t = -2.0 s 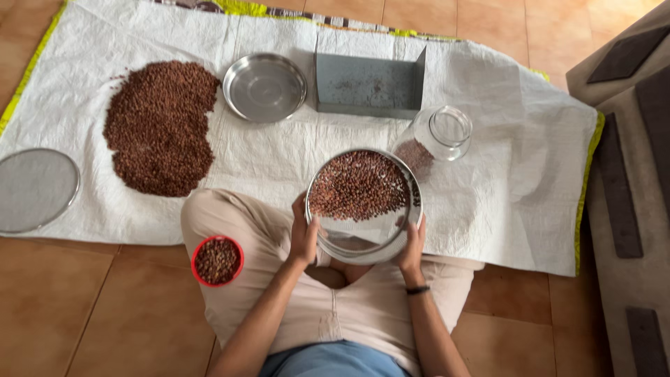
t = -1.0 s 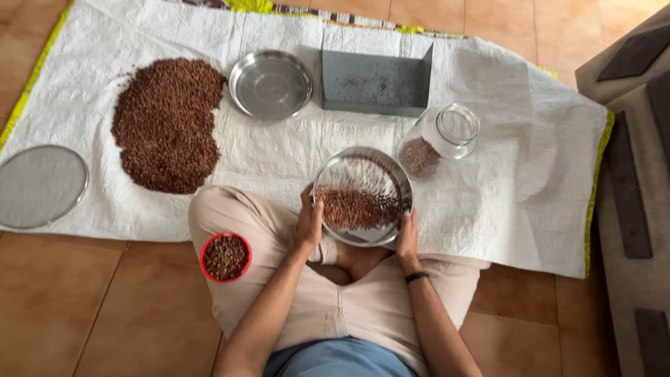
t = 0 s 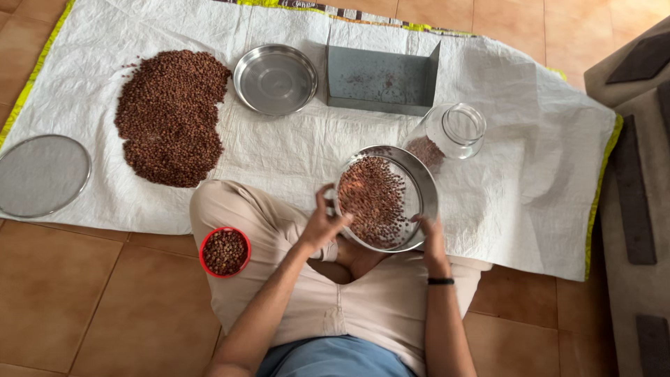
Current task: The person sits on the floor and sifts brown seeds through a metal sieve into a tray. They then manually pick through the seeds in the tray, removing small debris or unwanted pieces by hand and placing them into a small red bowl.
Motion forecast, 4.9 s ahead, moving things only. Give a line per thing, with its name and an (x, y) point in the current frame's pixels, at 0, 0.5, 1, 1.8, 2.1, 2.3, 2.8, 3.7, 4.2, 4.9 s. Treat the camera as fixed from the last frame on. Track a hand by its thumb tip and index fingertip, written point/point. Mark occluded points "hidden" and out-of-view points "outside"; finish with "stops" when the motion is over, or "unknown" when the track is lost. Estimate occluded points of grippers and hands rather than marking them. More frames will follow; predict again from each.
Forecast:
round metal sieve: (386, 199) (368, 199) (372, 202) (378, 198) (372, 197) (377, 193) (370, 196) (382, 194) (370, 204) (368, 203)
left hand: (350, 216)/(329, 185) (329, 201)/(310, 189) (330, 201)/(315, 191) (330, 209)/(319, 186) (329, 201)/(318, 184) (328, 202)/(317, 177) (327, 203)/(317, 186) (335, 209)/(326, 189) (313, 191)/(319, 179) (305, 191)/(309, 184)
right hand: (425, 216)/(413, 217) (415, 226)/(407, 225) (409, 224)/(408, 218) (421, 220)/(415, 214) (417, 218)/(408, 215) (421, 217)/(416, 209) (415, 215)/(408, 210) (423, 213)/(418, 211) (416, 218)/(410, 220) (416, 216)/(410, 222)

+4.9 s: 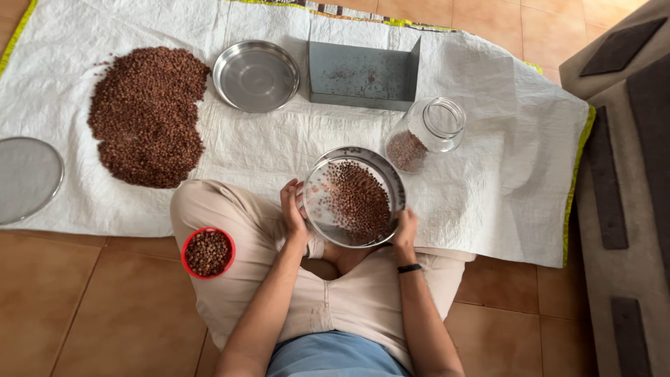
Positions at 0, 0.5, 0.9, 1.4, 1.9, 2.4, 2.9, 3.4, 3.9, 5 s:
round metal sieve: (354, 197) (360, 194) (354, 199) (360, 192) (370, 187) (351, 200) (355, 196) (371, 191) (350, 189) (354, 193)
left hand: (291, 187)/(294, 180) (293, 189)/(294, 181) (291, 189)/(294, 182) (293, 190)/(295, 183) (292, 192)/(294, 184) (289, 190)/(296, 180) (299, 191)/(306, 178) (334, 204)/(317, 184) (304, 183)/(300, 168) (310, 197)/(301, 178)
right hand: (402, 209)/(396, 215) (404, 207)/(396, 210) (401, 211)/(394, 213) (404, 208)/(397, 211) (412, 208)/(405, 211) (398, 209)/(391, 210) (401, 202)/(393, 197) (422, 199)/(403, 205) (391, 220)/(395, 201) (399, 210)/(391, 207)

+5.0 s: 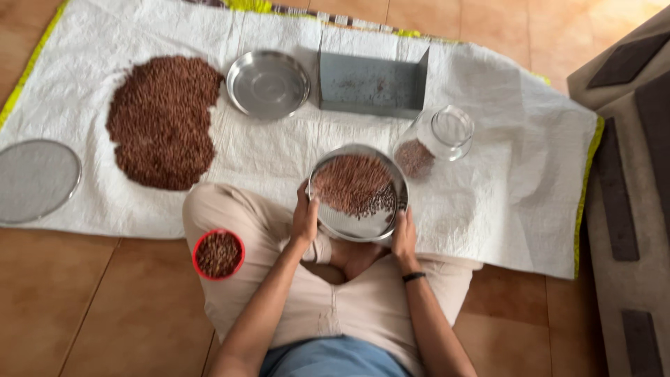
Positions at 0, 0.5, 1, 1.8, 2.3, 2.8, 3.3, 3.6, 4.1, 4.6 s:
round metal sieve: (358, 194) (355, 191) (354, 192) (350, 185) (371, 187) (350, 187) (368, 189) (362, 192) stops
left hand: (315, 197)/(306, 178) (311, 195)/(305, 175) (311, 196)/(305, 178) (302, 182)/(299, 168) (327, 206)/(314, 186) (315, 192)/(294, 167) (331, 209)/(310, 181) (328, 214)/(307, 184) (323, 203)/(303, 177) (322, 209)/(305, 180)
right hand: (402, 212)/(395, 209) (400, 208)/(398, 195) (397, 208)/(399, 198) (388, 209)/(393, 201) (417, 201)/(411, 195) (382, 229)/(385, 217) (409, 213)/(406, 201) (401, 213)/(399, 206) (392, 214)/(393, 206) (394, 212)/(394, 205)

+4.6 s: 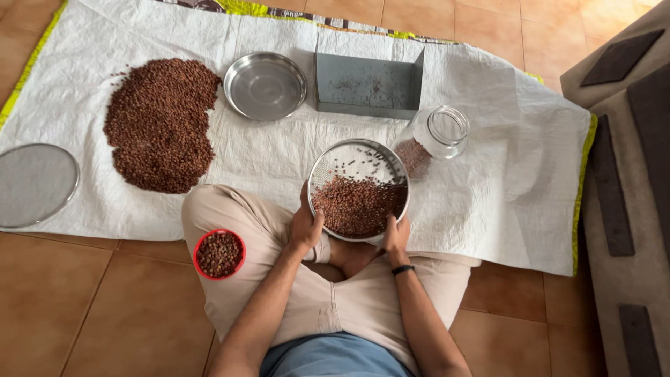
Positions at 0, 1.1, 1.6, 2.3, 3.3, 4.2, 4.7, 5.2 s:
left hand: (319, 210)/(302, 182) (315, 203)/(326, 206) (326, 211)/(313, 197) (320, 204)/(305, 186) (323, 207)/(308, 186) (325, 208)/(307, 189) (315, 204)/(303, 178) (316, 206)/(304, 185)
right hand: (391, 213)/(391, 207) (397, 206)/(398, 191) (392, 208)/(394, 201) (389, 215)/(388, 206) (392, 215)/(390, 206) (398, 208)/(389, 207) (395, 214)/(390, 208) (393, 211)/(382, 217)

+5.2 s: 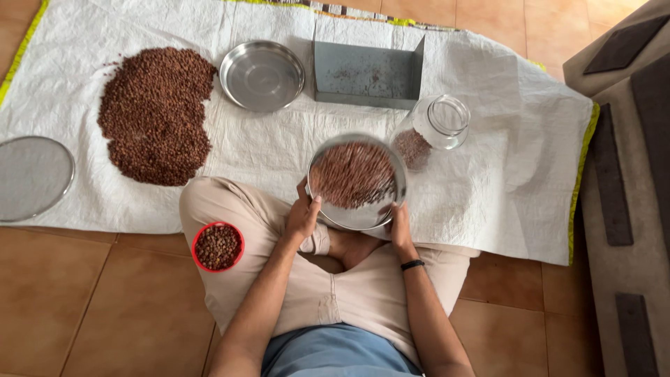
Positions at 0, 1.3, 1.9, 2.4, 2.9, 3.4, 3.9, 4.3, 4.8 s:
round metal sieve: (357, 182) (352, 179) (360, 175) (361, 176) (345, 175) (374, 177) (359, 177) (356, 174) (359, 156)
left hand: (318, 197)/(306, 175) (308, 185)/(299, 171) (313, 195)/(303, 170) (317, 196)/(300, 169) (295, 181)/(291, 164) (339, 195)/(315, 169) (319, 185)/(304, 170) (317, 183)/(300, 169) (315, 161)/(309, 154)
right hand: (395, 201)/(385, 208) (392, 207)/(379, 219) (401, 203)/(394, 198) (401, 202)/(386, 206) (383, 207)/(374, 217) (413, 199)/(394, 206) (392, 207)/(383, 210) (385, 203)/(382, 195) (385, 190)/(389, 171)

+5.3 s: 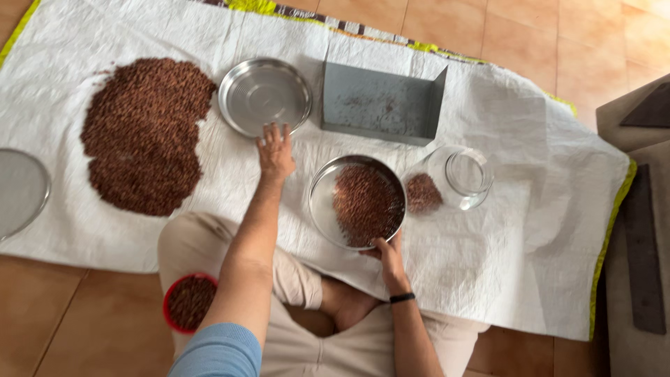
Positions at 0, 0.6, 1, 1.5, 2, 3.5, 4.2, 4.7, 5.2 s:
round metal sieve: (357, 202) (352, 204) (351, 198) (327, 188) (303, 192) (295, 201) (275, 151) (141, 149) (127, 146)
round steel tray: (265, 98) (271, 147) (299, 201) (286, 208) (287, 207) (272, 215) (276, 214) (273, 206) (280, 206)
left hand: (290, 157)/(285, 120) (293, 189)/(293, 187) (313, 250)/(314, 240) (308, 248)/(301, 230) (311, 246)/(303, 226) (280, 217)/(262, 201) (288, 218)/(300, 214) (334, 224)/(337, 218) (340, 234)/(341, 224)
right hand: (377, 240)/(388, 217) (377, 242)/(385, 218) (381, 235)/(402, 199) (360, 219)/(392, 184) (322, 223)/(351, 183) (346, 231)/(380, 197) (315, 192)/(317, 181) (196, 169)/(209, 152) (214, 181)/(210, 159)

